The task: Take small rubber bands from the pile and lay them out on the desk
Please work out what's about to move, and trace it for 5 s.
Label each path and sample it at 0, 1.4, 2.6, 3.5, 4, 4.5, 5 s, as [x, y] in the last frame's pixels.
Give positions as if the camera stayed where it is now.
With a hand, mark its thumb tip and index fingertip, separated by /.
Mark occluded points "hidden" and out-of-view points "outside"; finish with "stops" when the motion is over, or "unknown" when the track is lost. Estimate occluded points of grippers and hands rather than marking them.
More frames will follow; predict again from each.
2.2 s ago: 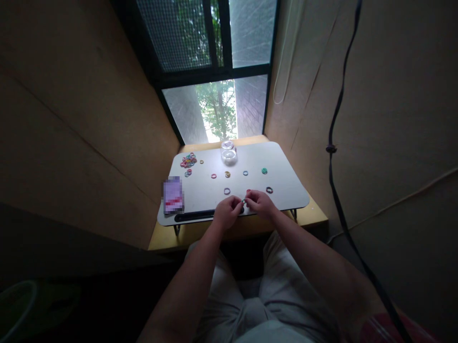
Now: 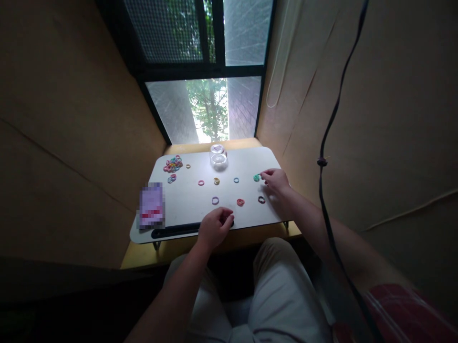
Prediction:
light blue rubber band: [170, 180] [170, 180] [169, 177] [228, 214] [230, 211] stops
left hand: [232, 216]/[232, 214] [219, 209]/[221, 207] [170, 180]/[169, 177] [227, 215]/[226, 215] [230, 213]/[227, 213] stops
right hand: [261, 174]/[260, 176] [265, 184]/[266, 188] [267, 183]/[267, 187] [232, 216]/[229, 215] [232, 212]/[234, 213] stops

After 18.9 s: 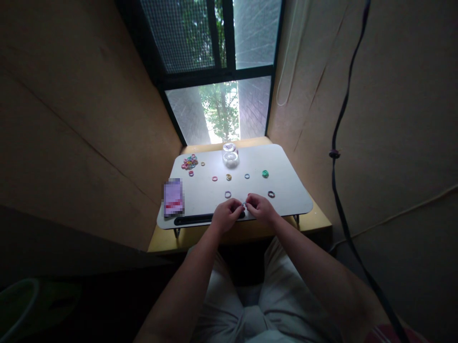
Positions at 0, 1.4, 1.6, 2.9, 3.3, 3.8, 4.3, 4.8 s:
light blue rubber band: [245, 206] [243, 203] [241, 192] [250, 176] stops
red rubber band: [191, 173] [191, 173] [191, 173] [191, 173] [191, 173] [191, 171] [190, 171] [184, 163]
left hand: [243, 208]/[241, 209] [242, 203]/[240, 206] [240, 194]/[239, 196] [200, 166]/[203, 165] [182, 176]/[183, 172] [193, 175]/[193, 174] [192, 173]/[192, 175] [183, 162]/[185, 162]
right hand: [247, 205]/[248, 207] [250, 205]/[256, 208] stops

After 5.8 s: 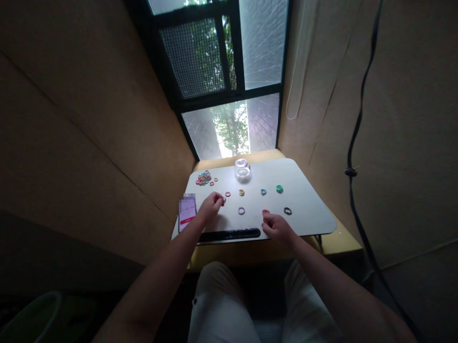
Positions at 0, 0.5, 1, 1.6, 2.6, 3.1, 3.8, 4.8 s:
pink rubber band: [224, 200] [254, 221] [255, 222] [253, 220] [255, 222] stops
left hand: [223, 199]/[223, 201] [253, 220]/[253, 221] [255, 224]/[255, 221] [254, 222]/[252, 222] [255, 222]/[253, 223] [253, 221]/[252, 225] stops
right hand: [263, 226]/[271, 230] [257, 225]/[258, 228] [256, 221]/[258, 223] [257, 223]/[255, 220] [257, 222]/[260, 224] stops

